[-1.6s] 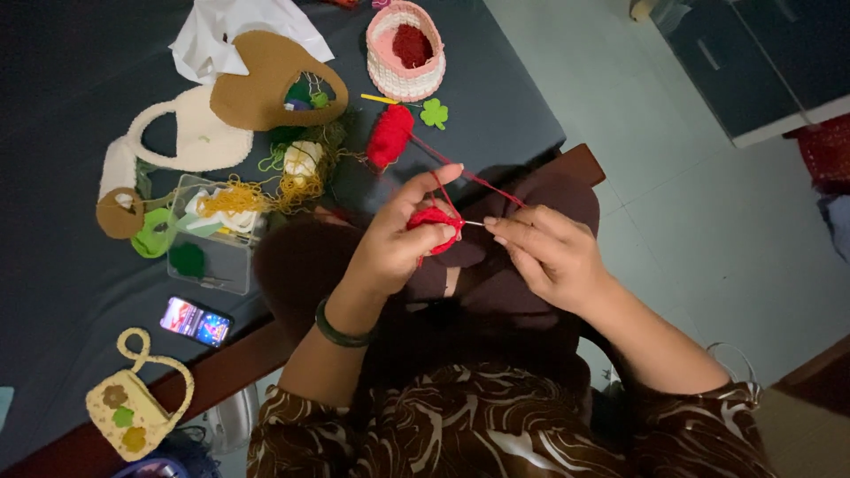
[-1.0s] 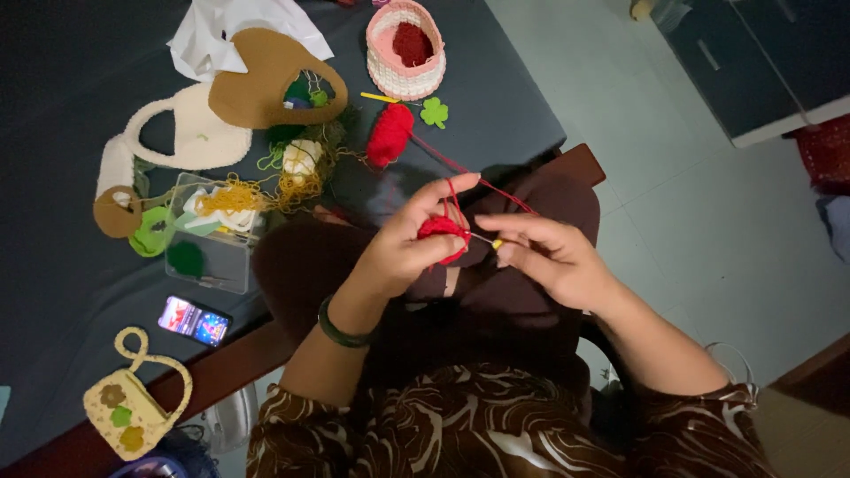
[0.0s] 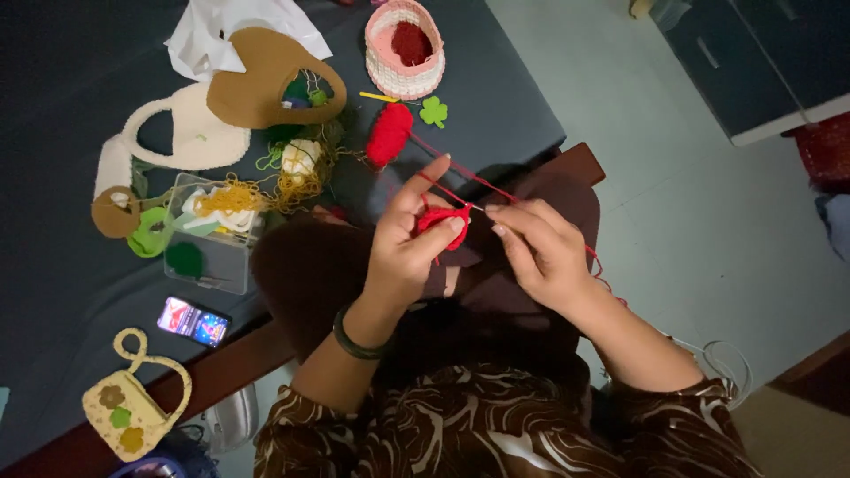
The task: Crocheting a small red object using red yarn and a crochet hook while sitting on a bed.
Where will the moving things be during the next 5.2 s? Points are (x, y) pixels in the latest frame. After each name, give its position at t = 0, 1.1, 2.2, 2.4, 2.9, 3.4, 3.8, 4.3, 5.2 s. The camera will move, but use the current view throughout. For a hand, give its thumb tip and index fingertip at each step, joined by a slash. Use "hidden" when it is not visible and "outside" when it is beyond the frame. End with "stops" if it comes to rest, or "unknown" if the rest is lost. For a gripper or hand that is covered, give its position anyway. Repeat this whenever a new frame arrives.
small red crochet piece: (444, 226) (451, 236) (453, 228) (452, 229) (457, 220) (460, 217) (457, 221) (455, 225) (449, 220)
yellow-handled crochet hook: (489, 212) (496, 232) (491, 221) (491, 222) (495, 219) (495, 224) (489, 224) (487, 218) (486, 217)
left hand: (458, 223)/(441, 160) (464, 234)/(465, 183) (448, 219)/(450, 168) (450, 221)/(450, 167) (462, 215)/(458, 184) (470, 212)/(457, 195) (453, 211)/(430, 154) (454, 225)/(435, 158) (447, 212)/(427, 147)
right hand: (497, 227)/(488, 212) (505, 239)/(481, 213) (500, 228)/(479, 214) (511, 225)/(482, 220) (510, 224)/(485, 213) (467, 236)/(470, 226) (471, 242)/(473, 237) (479, 230)/(473, 208) (492, 228)/(477, 199)

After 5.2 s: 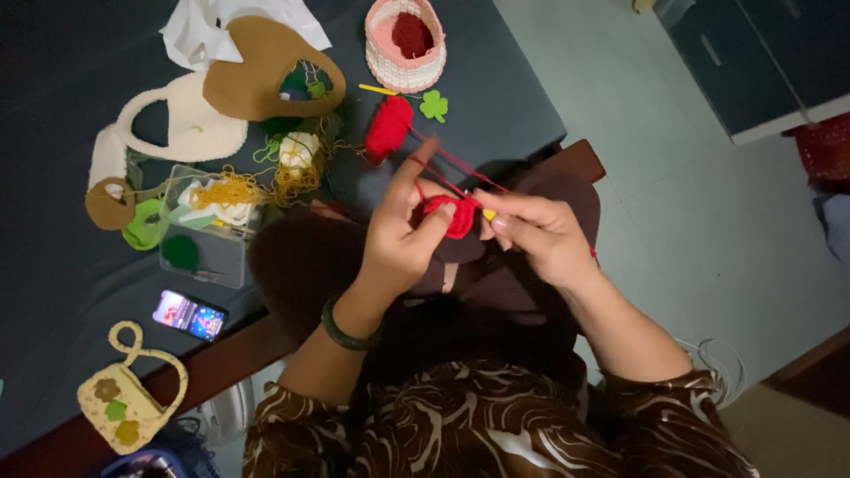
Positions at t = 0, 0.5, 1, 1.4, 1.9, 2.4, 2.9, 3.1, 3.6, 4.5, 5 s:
small red crochet piece: (452, 216) (451, 222) (452, 209) (454, 217) (453, 275) (467, 377) (478, 376) (478, 402) (470, 449) (480, 466) (486, 476)
yellow-handled crochet hook: (489, 214) (501, 214) (488, 205) (476, 209) (499, 277) (511, 371) (515, 354) (530, 391) (540, 458) (515, 412) (524, 429)
left hand: (450, 209)/(430, 142) (453, 217)/(450, 155) (454, 201)/(449, 168) (456, 220)/(439, 194) (461, 273)/(459, 218) (485, 376)/(489, 322) (494, 382)/(485, 314) (493, 412)/(483, 334) (489, 455)/(489, 389) (491, 453)/(529, 444) (486, 466)/(511, 442)
right hand: (495, 225)/(480, 196) (517, 224)/(486, 221) (500, 224)/(473, 206) (491, 224)/(471, 207) (525, 295)/(487, 277) (521, 375)/(488, 355) (517, 363)/(513, 335) (532, 396)/(532, 375) (567, 473)/(547, 466) (521, 417)/(506, 389) (542, 434)/(516, 431)

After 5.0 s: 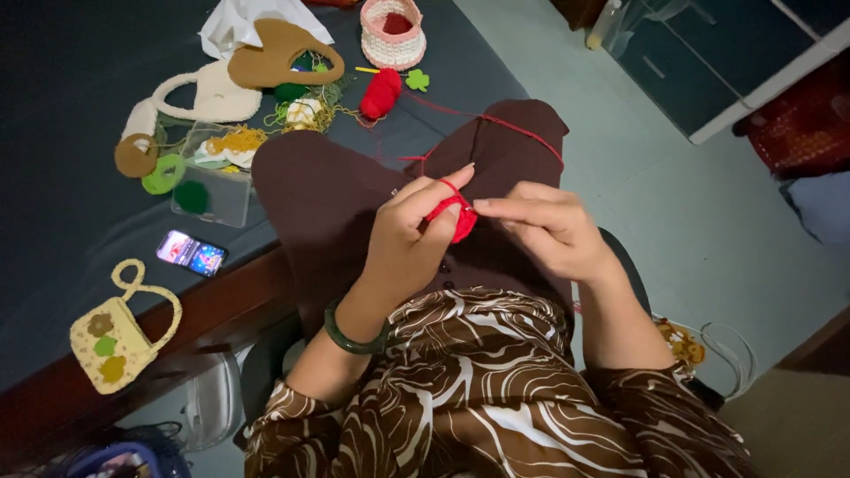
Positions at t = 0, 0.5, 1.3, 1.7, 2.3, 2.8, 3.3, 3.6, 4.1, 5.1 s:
small red crochet piece: (454, 218) (460, 205) (432, 200) (445, 214) (455, 215) (444, 216) (444, 218) (444, 216) (447, 215) (453, 219)
yellow-handled crochet hook: (491, 210) (508, 202) (491, 201) (490, 210) (484, 208) (497, 202) (500, 211) (500, 204) (506, 212) (492, 218)
left hand: (453, 207)/(472, 172) (458, 204)/(470, 167) (430, 200)/(439, 147) (463, 216)/(468, 178) (473, 210)/(463, 165) (458, 220)/(452, 168) (466, 223)/(468, 183) stops
right hand: (509, 219)/(483, 208) (512, 215)/(484, 202) (501, 207)/(467, 192) (496, 223)/(475, 206) (488, 214)/(482, 184) (508, 206)/(498, 205) (504, 216)/(503, 215) (509, 209)/(508, 214) (509, 216)/(509, 215) (501, 225)/(481, 198)

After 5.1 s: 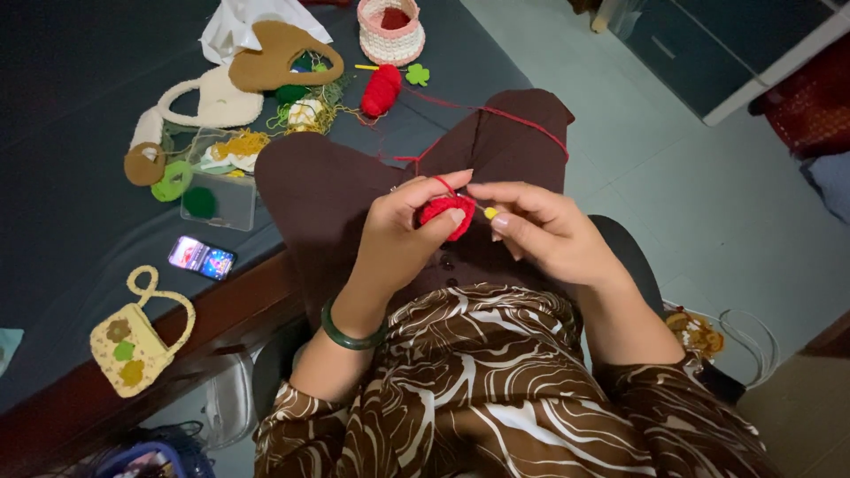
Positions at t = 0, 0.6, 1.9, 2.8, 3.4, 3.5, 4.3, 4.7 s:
left hand: (462, 219)/(468, 180) (465, 200)/(468, 190) (462, 197)/(459, 184) (463, 212)/(465, 190) (467, 206)/(478, 180) (467, 200)/(465, 159) (450, 212)/(447, 168) (451, 213)/(452, 171)
right hand: (499, 219)/(477, 193) (495, 208)/(475, 187) (504, 201)/(475, 188) (503, 212)/(475, 194) (492, 215)/(475, 190) (487, 209)/(475, 182) (505, 202)/(493, 197) (502, 208)/(498, 208)

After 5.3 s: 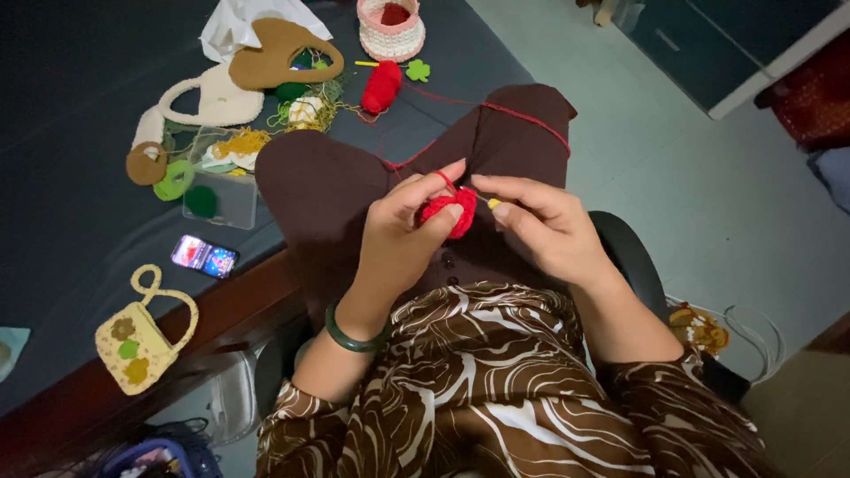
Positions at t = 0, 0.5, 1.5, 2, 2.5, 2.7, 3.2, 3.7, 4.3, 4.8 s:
yellow-handled crochet hook: (493, 203) (486, 209) (484, 194) (488, 198) (491, 195) (492, 196) (496, 204) (507, 217) (490, 205) (484, 190)
left hand: (458, 213)/(458, 170) (459, 206)/(466, 171) (448, 202)/(444, 151) (448, 210)/(452, 161) (450, 206)/(450, 157) (446, 206)/(454, 159) (447, 212)/(463, 169) (450, 227)/(474, 195) (466, 196)/(482, 181) (466, 205)/(462, 157)
right hand: (497, 211)/(479, 190) (492, 219)/(472, 202) (500, 200)/(486, 195) (504, 205)/(491, 204) (509, 201)/(493, 198) (506, 203)/(495, 201) (500, 212)/(496, 209) (513, 217)/(502, 215) (500, 202)/(480, 181) (497, 202)/(483, 189)

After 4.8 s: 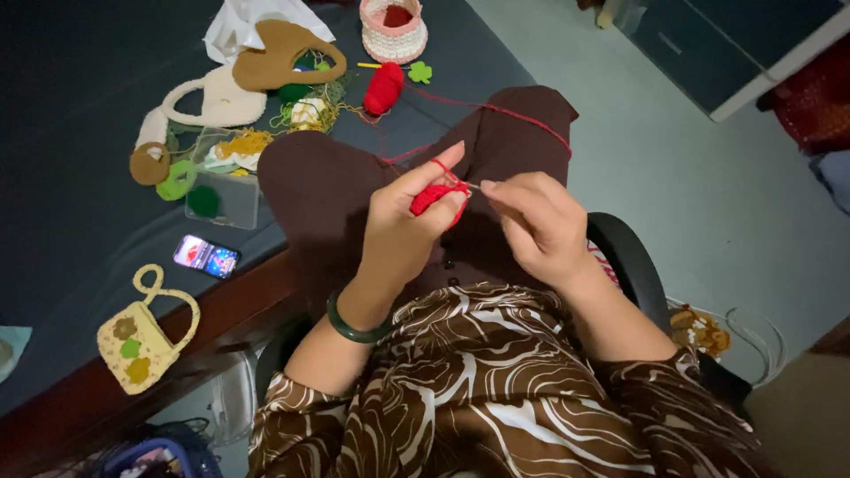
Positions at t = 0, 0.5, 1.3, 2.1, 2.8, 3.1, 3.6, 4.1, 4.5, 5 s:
small red crochet piece: (440, 200) (433, 202) (446, 207) (439, 210) (440, 212) (445, 210) (462, 199) (454, 213) stops
yellow-handled crochet hook: (485, 190) (489, 197) (493, 207) (487, 190) (499, 205) (491, 205) (488, 193) (484, 198) (498, 199) (497, 199)
left hand: (467, 204)/(463, 157) (455, 212)/(469, 173) (466, 215)/(480, 176) (458, 207)/(460, 159) (460, 218)/(471, 176) (464, 211)/(475, 172) (447, 191)/(457, 152) (440, 196)/(455, 167) stops
right hand: (498, 202)/(484, 188) (510, 204)/(492, 200) (499, 210)/(477, 195) (495, 201)/(485, 187) (502, 209)/(484, 191) (499, 212)/(478, 196) (495, 197)/(482, 166) (512, 203)/(478, 197) (505, 211)/(473, 202) (501, 214)/(471, 203)

